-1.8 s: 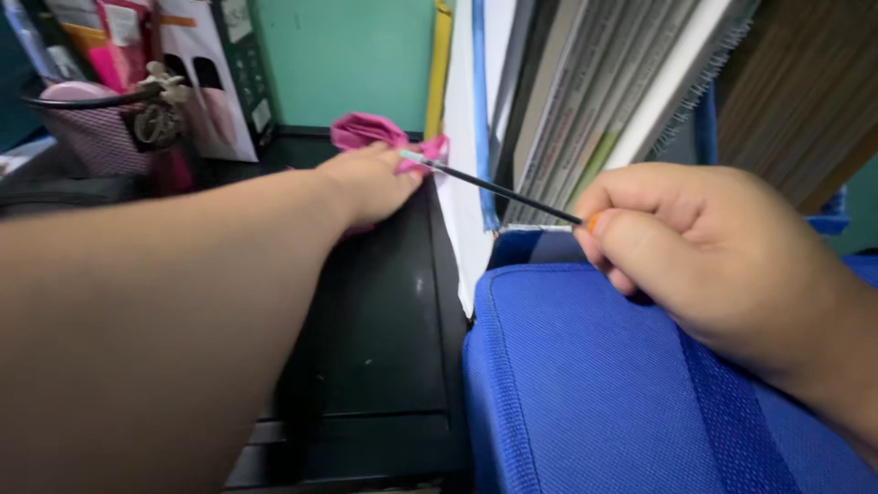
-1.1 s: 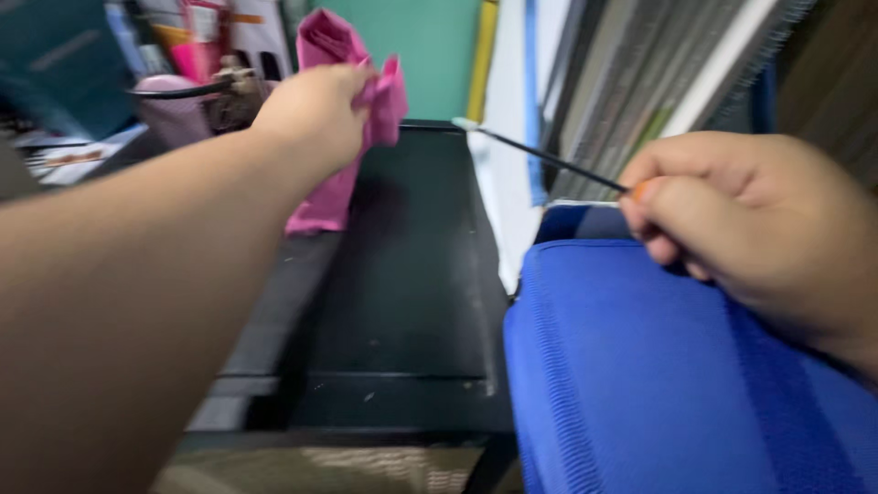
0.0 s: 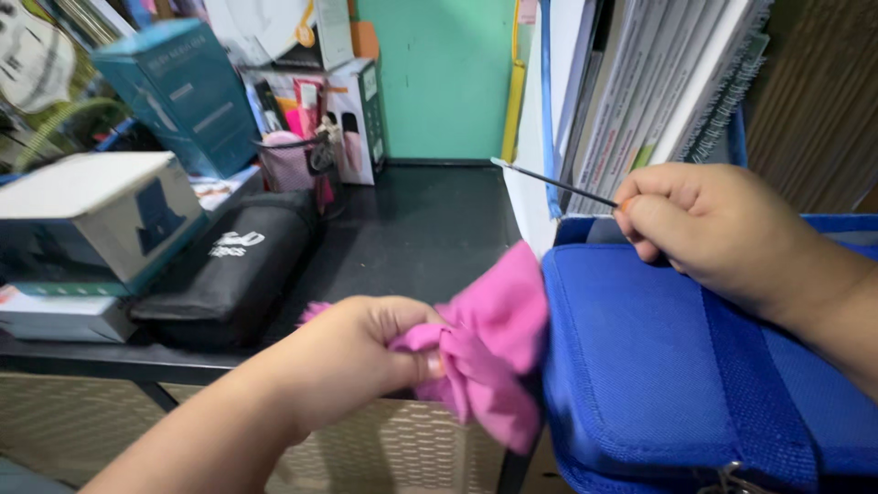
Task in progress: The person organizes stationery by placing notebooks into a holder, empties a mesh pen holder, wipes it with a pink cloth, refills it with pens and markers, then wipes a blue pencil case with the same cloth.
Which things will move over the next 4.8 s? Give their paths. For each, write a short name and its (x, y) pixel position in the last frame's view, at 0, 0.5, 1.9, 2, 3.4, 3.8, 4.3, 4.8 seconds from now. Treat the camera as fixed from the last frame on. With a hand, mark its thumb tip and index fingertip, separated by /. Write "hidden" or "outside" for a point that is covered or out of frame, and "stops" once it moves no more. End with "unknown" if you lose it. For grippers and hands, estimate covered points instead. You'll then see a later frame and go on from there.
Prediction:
pink cloth: (480, 346) (425, 254) (484, 207) (482, 230) (385, 267) (402, 268) (392, 262) (708, 92)
thin black paintbrush: (560, 184) (564, 179) (566, 164) (567, 166) (425, 131) (325, 58) (306, 84) hidden
left hand: (443, 354)/(452, 345) (320, 217)/(271, 198) (499, 214)/(480, 178) (498, 241)/(483, 195) (356, 241)/(288, 201) (366, 280)/(343, 234) (355, 274)/(333, 219) (548, 50)/outside
right hand: (639, 215)/(631, 236) (640, 212)/(633, 235) (646, 193)/(632, 215) (649, 195)/(635, 217) (420, 147)/(408, 133) outside/(339, 16) (314, 68)/(328, 73) (693, 2)/outside

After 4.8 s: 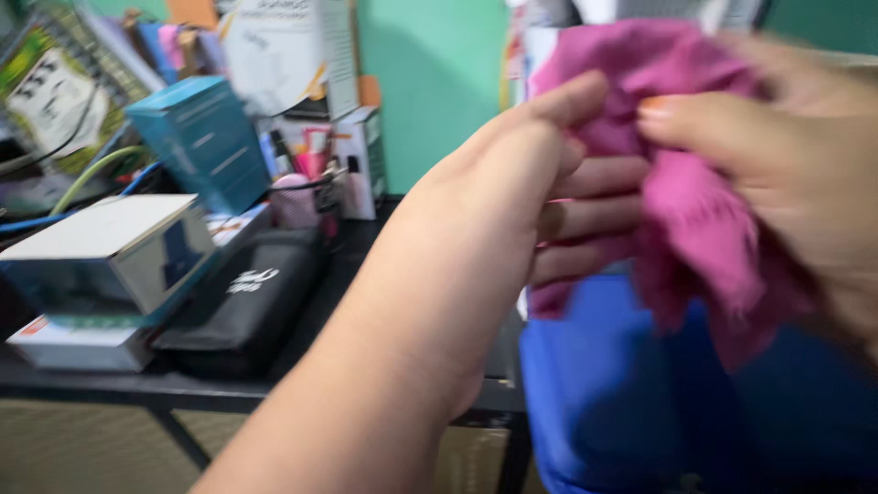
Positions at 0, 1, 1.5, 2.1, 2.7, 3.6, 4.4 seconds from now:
pink cloth: (672, 185) outside outside (834, 282) outside outside hidden
long blue fabric case with strap: (707, 384) (707, 384) (707, 384) (770, 367) (707, 401) (745, 365) (706, 284)
left hand: (535, 158)/(586, 105) (711, 308)/(659, 263) (695, 278)/(659, 266) (646, 247)/(647, 274) (743, 249)/(667, 259) (594, 294)/(544, 328) (488, 276)/(535, 309)
right hand: (657, 108)/(626, 80) outside outside (860, 341)/(802, 296) outside outside outside

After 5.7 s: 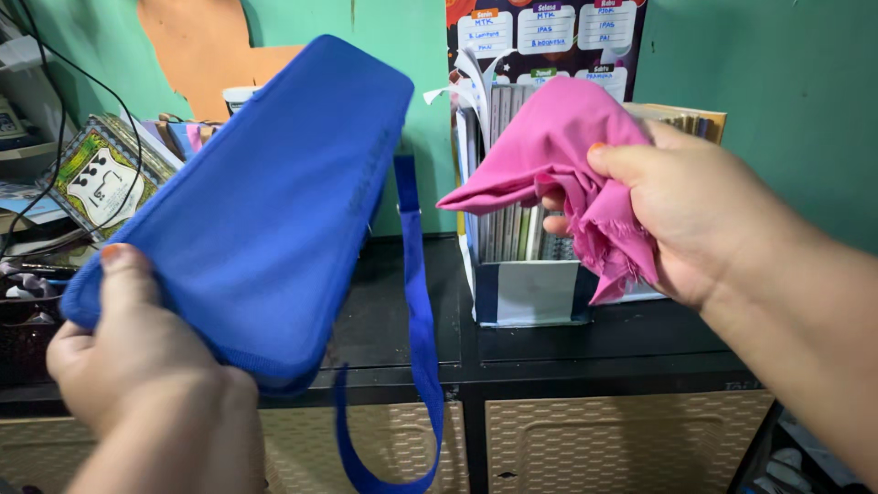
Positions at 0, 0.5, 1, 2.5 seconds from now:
pink cloth: (565, 172) (580, 231) (548, 261) (489, 367)
long blue fabric case with strap: (261, 213) (349, 274) (376, 282) (371, 205)
left hand: (89, 234)/(96, 266) (287, 228)/(225, 235) (402, 381)/(412, 345) (333, 199)/(327, 212)
right hand: (596, 144)/(564, 121) (603, 211)/(581, 201) (573, 234)/(555, 231) (427, 289)/(413, 284)

